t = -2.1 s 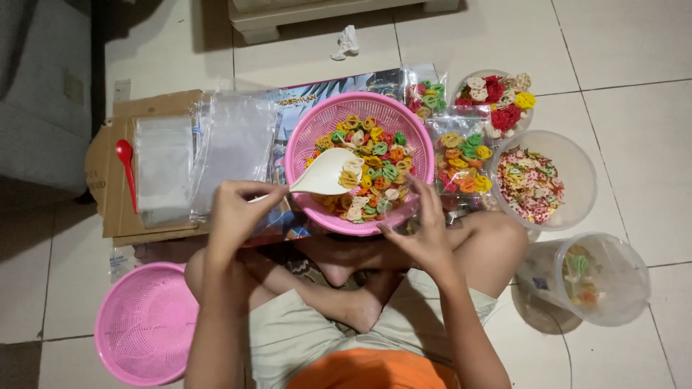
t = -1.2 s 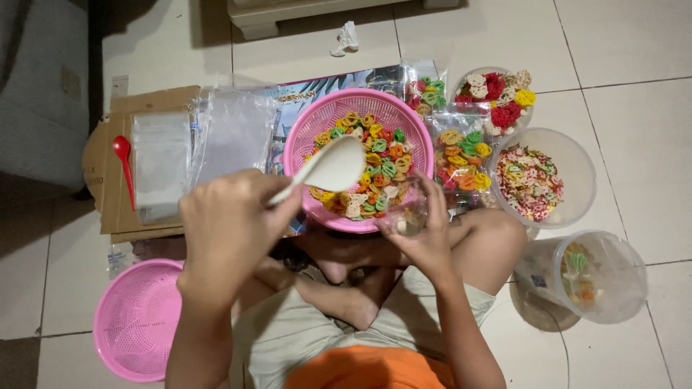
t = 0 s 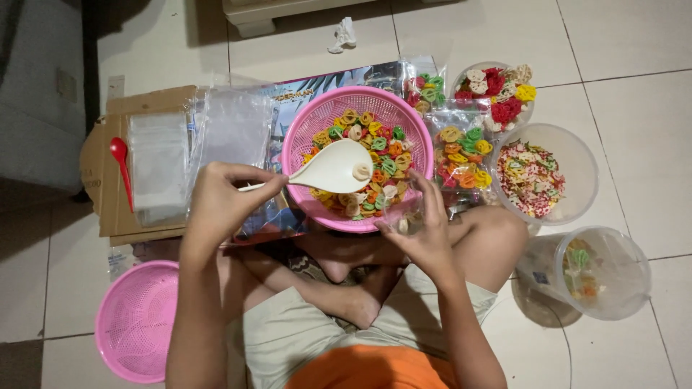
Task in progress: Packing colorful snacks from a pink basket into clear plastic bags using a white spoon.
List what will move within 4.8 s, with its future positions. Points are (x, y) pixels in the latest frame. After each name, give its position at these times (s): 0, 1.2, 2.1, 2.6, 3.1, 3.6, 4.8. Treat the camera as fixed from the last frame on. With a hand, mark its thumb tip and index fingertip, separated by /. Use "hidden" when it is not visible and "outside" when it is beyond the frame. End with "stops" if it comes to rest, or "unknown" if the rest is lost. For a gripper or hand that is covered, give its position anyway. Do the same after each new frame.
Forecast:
white plastic spoon: (329, 170) (338, 168) (354, 194) (325, 170) (327, 188) (312, 175) (298, 167)
clear zip bag of snacks: (405, 216) (426, 208) (404, 217) (410, 215) (412, 214) (399, 216) (393, 210)
left hand: (283, 182)/(280, 177) (315, 181)/(310, 181) (307, 211)/(305, 206) (302, 193)/(291, 190) (306, 199)/(298, 199) (273, 190)/(269, 188) (282, 184)/(273, 182)
right hand: (374, 226)/(410, 169) (390, 221)/(438, 169) (370, 230)/(404, 172) (375, 224)/(417, 171) (377, 223)/(417, 172) (368, 230)/(402, 173) (361, 228)/(397, 171)

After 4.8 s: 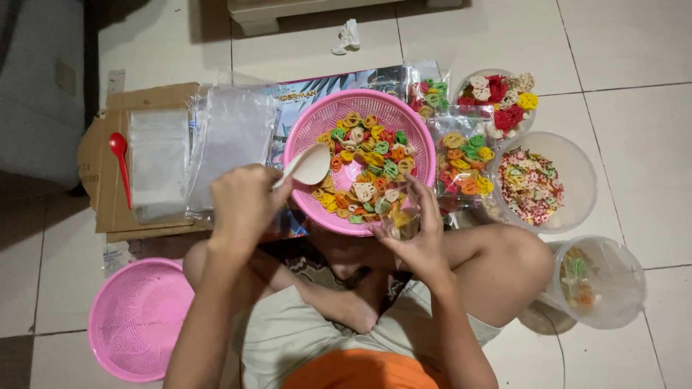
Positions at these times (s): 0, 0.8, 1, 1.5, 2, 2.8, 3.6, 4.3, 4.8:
white plastic spoon: (306, 168) (326, 186) (322, 178) (353, 194) (336, 151) (326, 169) (328, 179) (360, 205) (335, 164)
clear zip bag of snacks: (400, 214) (407, 213) (402, 214) (393, 220) (407, 211) (418, 214) (395, 215) (391, 218) (422, 232)
left hand: (289, 184)/(281, 181) (289, 193)/(285, 191) (279, 191)/(276, 186) (317, 201)/(308, 199) (296, 173)/(288, 168) (308, 183)/(300, 184) (275, 192)/(276, 186) (339, 229)/(316, 230) (313, 186)/(313, 186)
right hand: (368, 230)/(405, 175) (376, 229)/(412, 175) (371, 230)/(404, 175) (366, 235)/(393, 175) (378, 225)/(414, 171) (383, 227)/(425, 175) (363, 229)/(398, 171) (367, 232)/(397, 174) (403, 252)/(418, 179)

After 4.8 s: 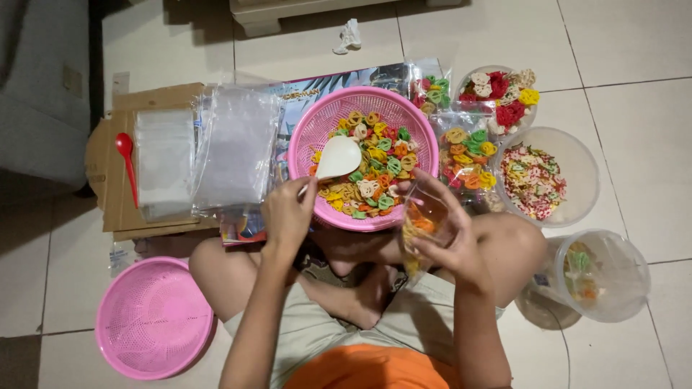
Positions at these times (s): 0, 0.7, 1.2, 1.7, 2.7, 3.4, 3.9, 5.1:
white plastic spoon: (334, 161) (347, 172) stops
clear zip bag of snacks: (422, 226) (385, 232) (364, 232) (368, 232) (370, 242) (382, 251) (381, 251) (375, 228)
left hand: (313, 183)/(312, 183) (396, 247)/(387, 218) (373, 229)/(363, 210) (378, 231)/(371, 202) (371, 220)/(368, 208) (380, 234)/(369, 217) (374, 235)/(373, 229) (381, 260)/(365, 228)
right hand: (403, 247)/(418, 174) (408, 235)/(385, 159) (367, 276)/(373, 200) (369, 269)/(382, 201) (366, 265)/(372, 254) (395, 234)/(399, 250) (389, 235)/(387, 236) (380, 262)/(389, 214)

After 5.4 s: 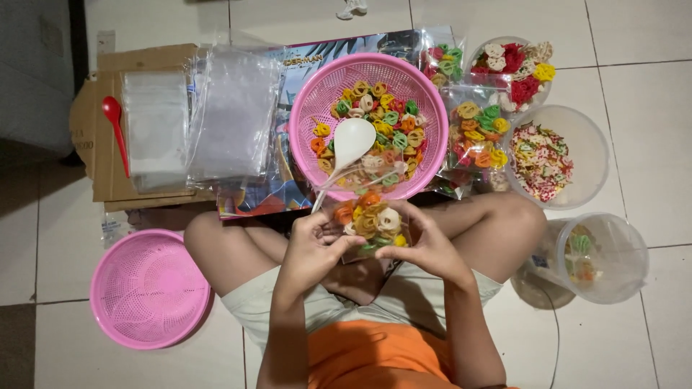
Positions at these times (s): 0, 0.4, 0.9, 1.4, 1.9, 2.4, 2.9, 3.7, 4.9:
clear zip bag of snacks: (370, 215) (374, 222) (378, 235) (384, 250) (376, 252) (377, 251) (373, 247) (382, 248) (389, 238)
left hand: (366, 241)/(355, 220) (363, 231)/(358, 206) (378, 248)/(368, 219) (381, 253)/(376, 237) (370, 224)/(365, 221) (368, 230)/(368, 226) (367, 232)/(367, 234) (354, 226)/(371, 240) (388, 234)/(385, 229)
right hand: (375, 259)/(379, 206) (370, 264)/(375, 209) (371, 251)/(384, 248) (381, 223)/(380, 211) (388, 221)/(390, 211) (379, 230)/(386, 225) (389, 223)/(387, 228) (418, 222)/(393, 241) (385, 232)/(391, 232)

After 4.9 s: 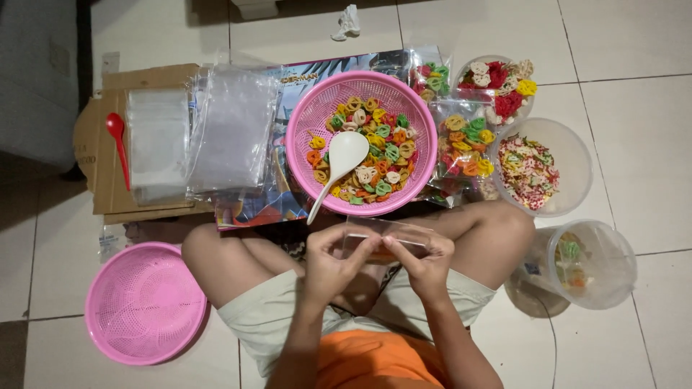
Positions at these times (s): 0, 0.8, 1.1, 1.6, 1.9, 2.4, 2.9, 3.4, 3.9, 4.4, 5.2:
clear zip bag of snacks: (382, 243) (499, 117) (454, 39) (430, 67) stops
empty clear zip bag: hidden hidden hidden hidden hidden (160, 143) (104, 205) (346, 262) (358, 248) (362, 264) (553, 290)
left hand: (382, 241)/(379, 237) (349, 226)/(347, 193) (334, 226)/(342, 206) (321, 222)/(330, 207) (306, 220)/(312, 205) (188, 208)/(164, 174) (101, 252)/(82, 244) (304, 255)/(306, 230) (310, 272)/(320, 214) (299, 283)/(302, 239) (149, 177)/(72, 188)
right hand: (379, 240)/(386, 240) (520, 123)/(528, 89) (459, 41)/(467, 34) (435, 66)/(448, 59) (440, 63)/(456, 54) (468, 167)/(464, 128) (489, 248)/(480, 218) (425, 261)/(401, 244) (415, 261)/(410, 257) (412, 265)/(407, 252) (586, 293)/(584, 294)

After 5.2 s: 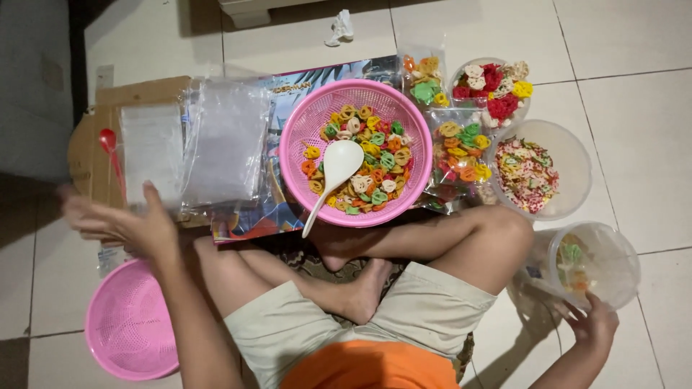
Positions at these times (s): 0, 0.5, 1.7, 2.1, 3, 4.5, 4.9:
white plastic spoon: (337, 172) (337, 172) (251, 223) (79, 325) (131, 377) (197, 381) hidden
pink basket of colorful snacks: (356, 152) (350, 153) (261, 192) (77, 288) (102, 363) (181, 357) (181, 357)
empty clear zip bag: (557, 290) (555, 287) hidden hidden (348, 141) stops
tall clear plastic tub: (583, 265) (578, 264) (653, 276) (590, 215) (340, 136) (340, 144) (340, 144)
clear bag of yellow, orange and green snacks: (462, 149) (462, 149) (462, 149) (462, 149) (462, 149) (462, 149) (528, 164)
left hand: (148, 189)/(72, 203) (297, 192)/(283, 163) (203, 267)/(203, 249) (103, 354)/(98, 336) outside (36, 341)/(20, 330) (324, 199)/(334, 153)
right hand: (591, 291)/(589, 293) (596, 296)/(584, 299) outside/(691, 326) (690, 219)/(683, 170) (398, 140)/(384, 104) (467, 160)/(489, 137) (491, 173)/(497, 156)

